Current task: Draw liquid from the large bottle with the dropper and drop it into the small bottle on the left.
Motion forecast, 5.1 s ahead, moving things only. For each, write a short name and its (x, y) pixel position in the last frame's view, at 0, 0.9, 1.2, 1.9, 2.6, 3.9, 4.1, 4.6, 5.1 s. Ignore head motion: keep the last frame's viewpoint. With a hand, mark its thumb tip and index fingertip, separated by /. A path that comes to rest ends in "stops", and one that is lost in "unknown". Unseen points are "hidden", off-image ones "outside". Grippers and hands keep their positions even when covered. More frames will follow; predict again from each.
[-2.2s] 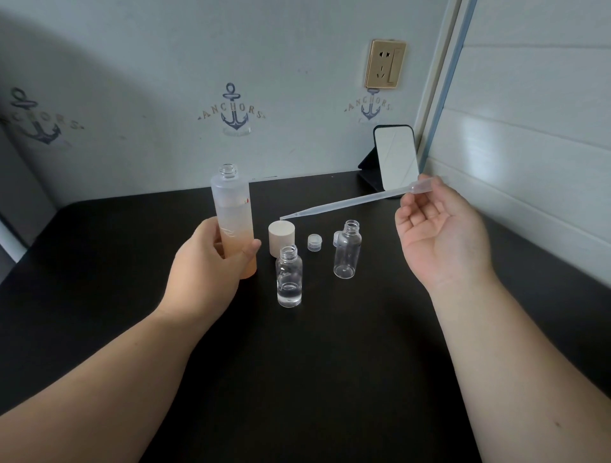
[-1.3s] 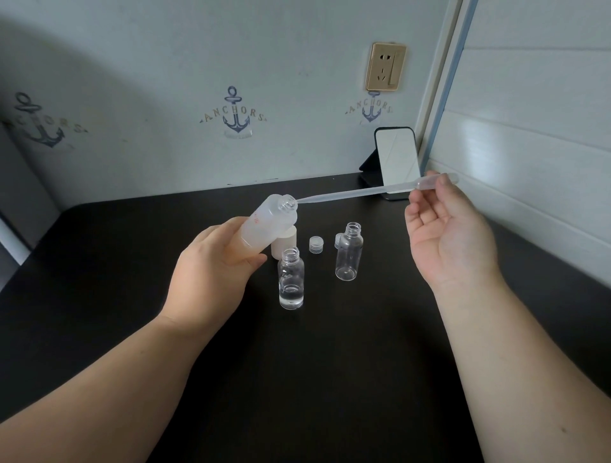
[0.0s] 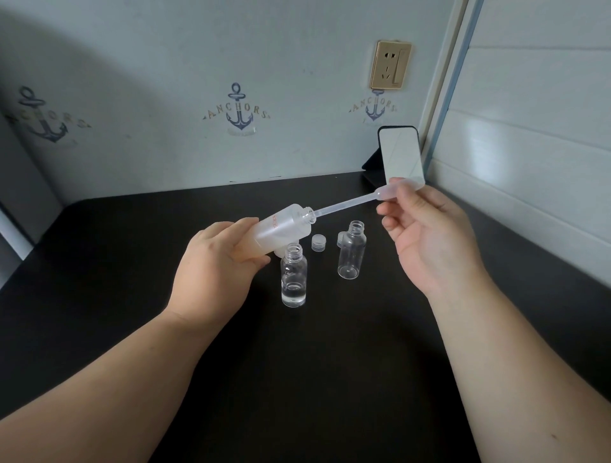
large frosted orange-tinted bottle: (269, 235) (227, 217) (231, 217) (231, 217) (231, 217) (231, 217) (231, 217) (230, 216) (248, 221)
clear plastic dropper: (346, 204) (379, 209) (374, 211) (378, 210) (379, 211) (378, 206) (378, 203) (365, 194) (371, 181)
left hand: (261, 256)/(257, 220) (247, 232)/(222, 215) (252, 232)/(219, 209) (313, 301)/(298, 276) (305, 294)/(298, 275) (309, 300)/(298, 277) (314, 304)/(304, 275) (254, 234)/(221, 208) (261, 241)/(252, 220)
right hand: (397, 190)/(388, 186) (438, 180)/(428, 184) (432, 180)/(425, 186) (431, 178)/(424, 177) (429, 181)/(425, 179) (431, 183)/(426, 184) (434, 182)/(428, 187) (429, 182)/(420, 182) (437, 177)/(430, 182)

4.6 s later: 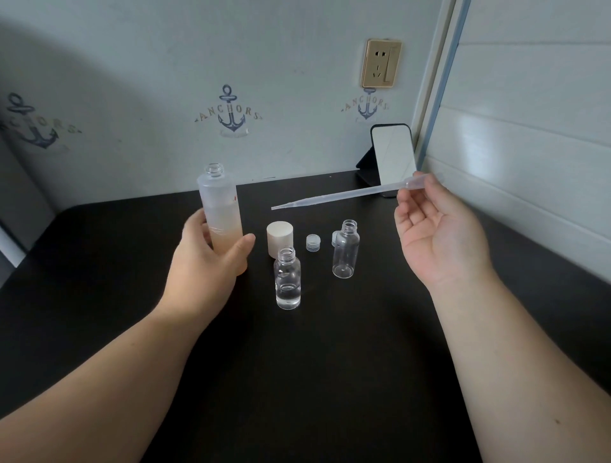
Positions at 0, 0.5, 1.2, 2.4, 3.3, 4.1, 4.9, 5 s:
large frosted orange-tinted bottle: (222, 219) (241, 223) (257, 230) (267, 239) (246, 224) (229, 222) stops
clear plastic dropper: (357, 193) (363, 180) (372, 191) (325, 216) (373, 192) (370, 211) stops
left hand: (247, 235)/(214, 210) (254, 243)/(244, 222) (254, 254)/(253, 226) (259, 260)/(256, 223) (250, 246)/(242, 223) (252, 238)/(225, 220) (269, 270)/(271, 246) (285, 280)/(283, 251)
right hand: (420, 179)/(411, 180) (428, 175)/(421, 179) (427, 179)/(425, 179) (372, 198)/(366, 196) (434, 178)/(424, 180) (421, 178)/(415, 184) (420, 178)/(411, 178) (420, 179)/(412, 178)

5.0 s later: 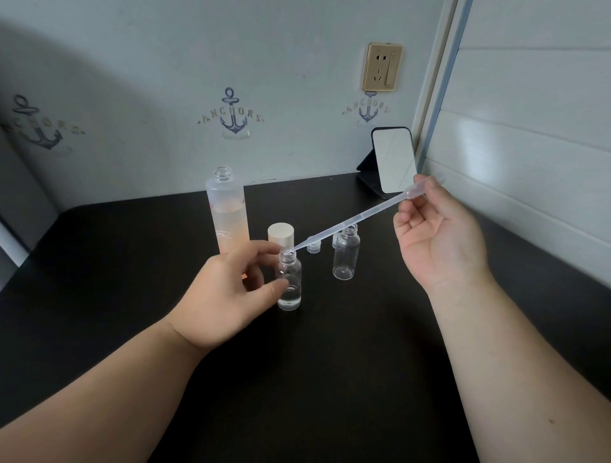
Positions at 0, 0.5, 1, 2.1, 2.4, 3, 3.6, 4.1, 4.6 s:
large frosted orange-tinted bottle: (229, 222) (229, 222) (229, 222) (229, 222) (229, 222) (238, 223) (258, 228) (266, 236) (266, 238)
clear plastic dropper: (368, 214) (368, 213) (367, 214) (366, 213) (370, 206) (361, 190) (370, 193) (345, 208) (319, 219)
left hand: (286, 281)/(284, 252) (296, 295)/(284, 285) (295, 295)/(290, 279) (301, 302)/(296, 277) (233, 243)/(224, 225) (253, 241)/(234, 218) (256, 252)/(253, 225) (260, 258)/(253, 218) (261, 258)/(251, 218)
right hand: (420, 182)/(412, 181) (418, 182)/(413, 180) (416, 184)/(415, 179) (422, 183)/(414, 184) (423, 182)/(413, 180) (426, 182)/(416, 180) (427, 183)/(422, 179) (393, 190)/(389, 183) (367, 202)/(359, 199)

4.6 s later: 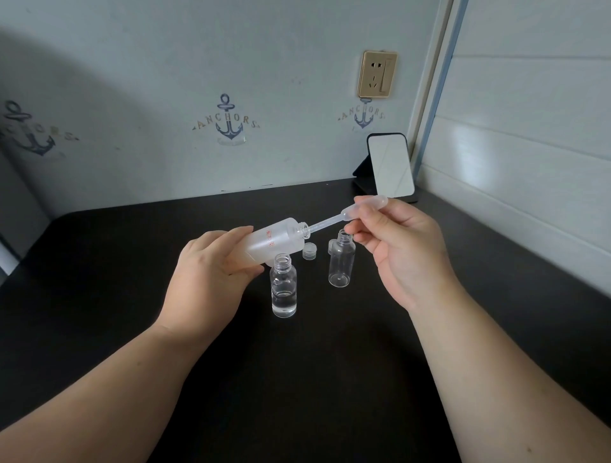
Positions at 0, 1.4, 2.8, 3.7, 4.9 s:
large frosted orange-tinted bottle: (262, 245) (225, 231) stops
clear plastic dropper: (314, 227) (363, 220) (362, 220) (363, 221) (360, 210)
left hand: (256, 266)/(246, 226) (244, 244)/(219, 226) (294, 306)/(275, 298) (293, 305)/(280, 292) (247, 246)/(224, 224)
right hand: (363, 209)/(354, 206) (421, 187)/(414, 190) (412, 189)/(410, 189) (411, 193)/(410, 189) (415, 189)/(408, 194)

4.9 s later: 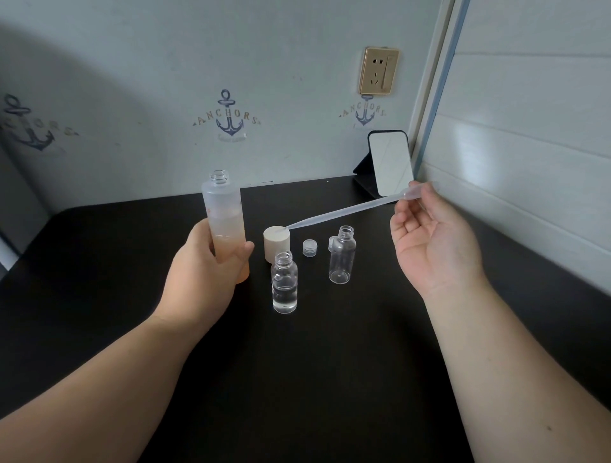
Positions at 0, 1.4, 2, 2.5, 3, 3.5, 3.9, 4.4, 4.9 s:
large frosted orange-tinted bottle: (226, 226) (259, 240) (263, 241) (261, 241) (245, 230) (229, 227) stops
clear plastic dropper: (361, 207) (344, 211) (311, 228) (340, 213) (369, 198) (365, 215) stops
left hand: (248, 242)/(225, 221) (250, 264)/(247, 223) (253, 263)/(249, 222) (250, 263)/(245, 222) (245, 251)/(239, 221) (249, 242)/(224, 218) (252, 243)/(217, 216) (216, 249)/(219, 236) (298, 300)/(288, 290)
right hand: (416, 186)/(410, 191) (393, 194)/(389, 191) (357, 209)/(349, 202) (391, 193)/(381, 192) (429, 187)/(420, 187) (421, 186)/(413, 190) stops

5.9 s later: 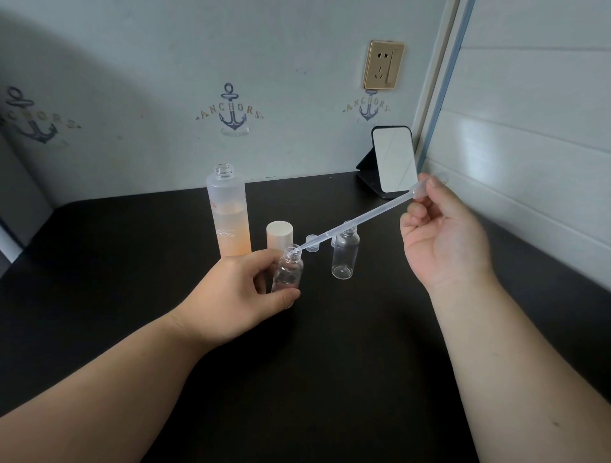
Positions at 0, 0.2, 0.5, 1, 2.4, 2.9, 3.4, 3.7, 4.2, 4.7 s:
large frosted orange-tinted bottle: (230, 221) (230, 221) (230, 221) (230, 221) (250, 222) (257, 228) (268, 236) (269, 236) (265, 235) (249, 222)
clear plastic dropper: (368, 215) (369, 215) (368, 215) (368, 213) (367, 184) (373, 191) (333, 215) (316, 222) (343, 206) (372, 190)
left hand: (295, 293)/(291, 274) (296, 294)/(292, 273) (296, 294)/(293, 274) (300, 296)/(295, 275) (261, 249)/(254, 220) (254, 252)/(254, 216) (258, 260)/(254, 218) (259, 259)/(254, 218) (255, 258)/(249, 216) (252, 245)/(246, 215)
right hand: (421, 183)/(417, 180) (422, 182)/(418, 181) (420, 184)/(420, 182) (427, 182)/(418, 183) (432, 176)/(424, 181) (431, 180)/(425, 179) (381, 195)/(373, 193) (362, 204)/(355, 200) (395, 188)/(385, 186) (437, 180)/(424, 184)

